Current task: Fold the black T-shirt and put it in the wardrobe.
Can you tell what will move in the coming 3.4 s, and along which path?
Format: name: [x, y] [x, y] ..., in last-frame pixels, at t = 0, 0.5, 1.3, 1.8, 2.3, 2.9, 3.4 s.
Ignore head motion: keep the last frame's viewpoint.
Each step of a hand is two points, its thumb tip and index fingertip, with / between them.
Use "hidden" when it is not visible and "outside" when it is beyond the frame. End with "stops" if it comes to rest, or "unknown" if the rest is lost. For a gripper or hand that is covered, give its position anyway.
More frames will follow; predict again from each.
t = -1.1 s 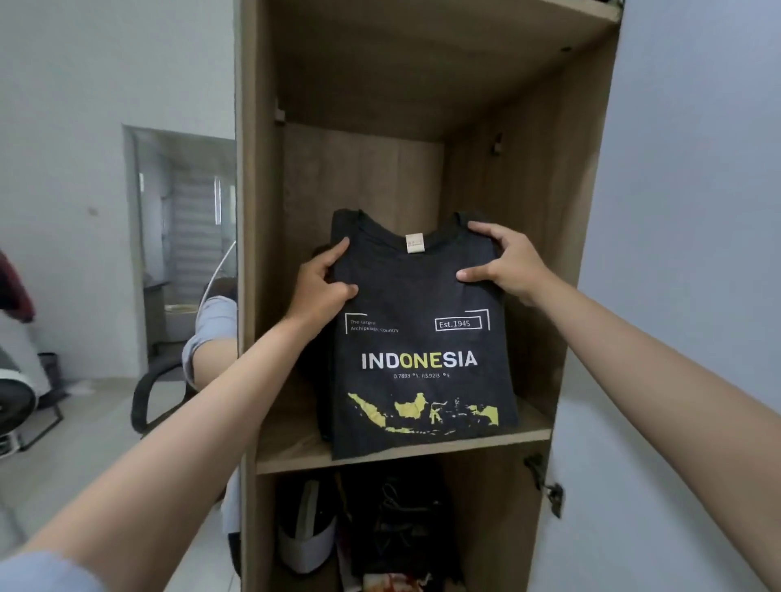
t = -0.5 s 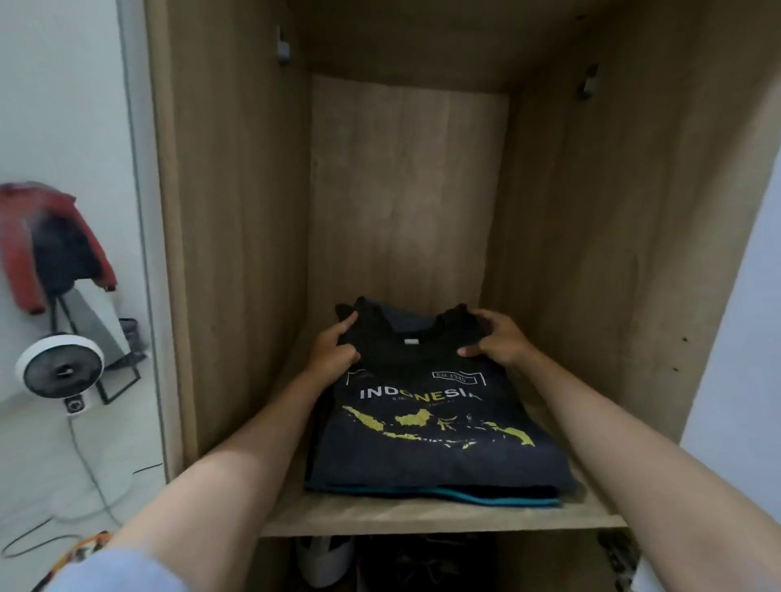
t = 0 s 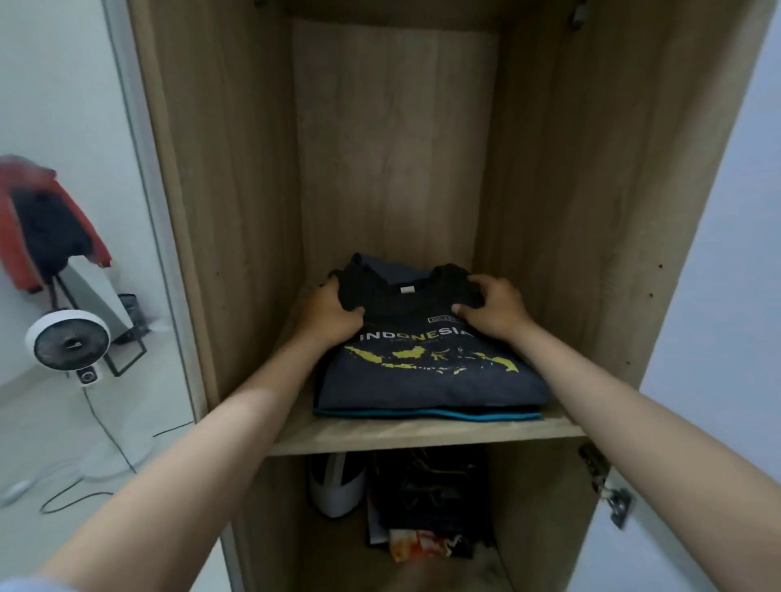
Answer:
black Indonesia T-shirt: [419, 342] [409, 354] [421, 361] [421, 361] [421, 361] [421, 361] hidden
white wardrobe door: [714, 330] [714, 330] [714, 330] [714, 330] outside [594, 393] [492, 344]
left hand: [364, 306]/[343, 278] [375, 418]/[405, 375] [375, 498]/[369, 436] unknown
right hand: [449, 306]/[467, 277] [472, 424]/[451, 380] [531, 504]/[504, 452] unknown

